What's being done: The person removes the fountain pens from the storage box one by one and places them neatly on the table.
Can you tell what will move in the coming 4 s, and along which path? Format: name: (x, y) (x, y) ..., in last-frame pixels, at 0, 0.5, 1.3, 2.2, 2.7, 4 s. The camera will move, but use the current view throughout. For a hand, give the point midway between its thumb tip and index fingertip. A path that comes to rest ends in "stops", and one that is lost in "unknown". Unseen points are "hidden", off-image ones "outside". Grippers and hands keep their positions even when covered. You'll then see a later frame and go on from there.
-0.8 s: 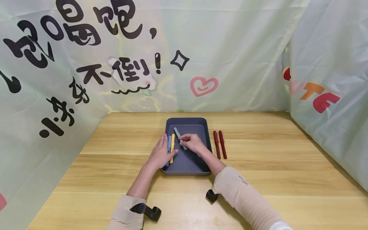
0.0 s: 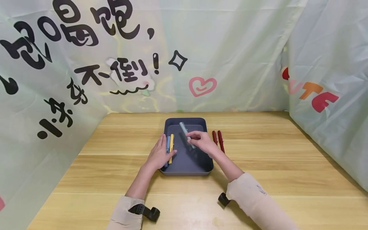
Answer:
gray-green fountain pen: (187, 135) (200, 135) (221, 135) (230, 139) (230, 143) (228, 144)
right hand: (190, 139) (203, 139) (224, 138) (234, 142) (233, 145) (233, 147)

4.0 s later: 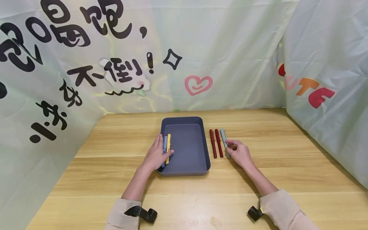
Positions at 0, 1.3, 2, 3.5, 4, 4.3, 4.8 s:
right hand: (230, 146) (230, 145) (227, 142) (172, 147) (170, 151) (172, 152) (177, 154)

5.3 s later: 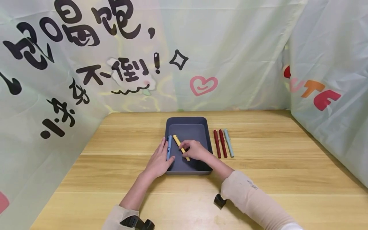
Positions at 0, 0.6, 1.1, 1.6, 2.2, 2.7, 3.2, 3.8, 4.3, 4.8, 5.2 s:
yellow fountain pen: (182, 148) (183, 149) (186, 148) (192, 144) (200, 140) (212, 138) (223, 137) (236, 137) (239, 140) (238, 142) (237, 143)
right hand: (183, 153) (185, 154) (188, 153) (194, 149) (204, 144) (215, 142) (226, 141) (238, 141) (241, 143) (242, 146) (241, 146)

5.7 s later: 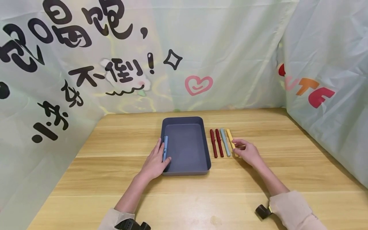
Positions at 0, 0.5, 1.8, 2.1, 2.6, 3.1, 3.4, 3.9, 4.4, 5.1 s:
blue fountain pen: (165, 149) (165, 149) (165, 149) (165, 149) (165, 149) (165, 149) (165, 149) (165, 149) (167, 148) (174, 148)
right hand: (237, 146) (236, 146) (233, 141) (220, 140) (196, 142) (178, 145) (171, 147) (166, 151) (168, 152) (174, 155)

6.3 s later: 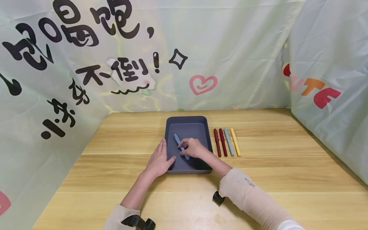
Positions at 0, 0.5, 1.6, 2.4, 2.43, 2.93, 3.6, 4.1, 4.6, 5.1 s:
blue fountain pen: (182, 146) (184, 146) (185, 145) (192, 141) (193, 141) (202, 138) (217, 136) (228, 137) (239, 137) (244, 138)
right hand: (182, 151) (186, 150) (188, 150) (195, 146) (195, 146) (204, 143) (220, 141) (231, 141) (242, 141) (247, 142)

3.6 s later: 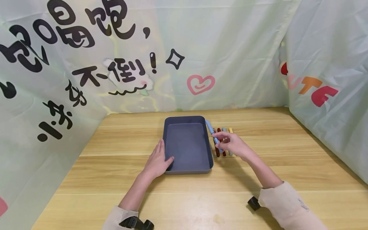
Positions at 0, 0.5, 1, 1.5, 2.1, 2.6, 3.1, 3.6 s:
blue fountain pen: (215, 136) (226, 137) (237, 136) (242, 138) (242, 141) stops
right hand: (218, 141) (229, 141) (240, 141) (245, 141) (245, 145) stops

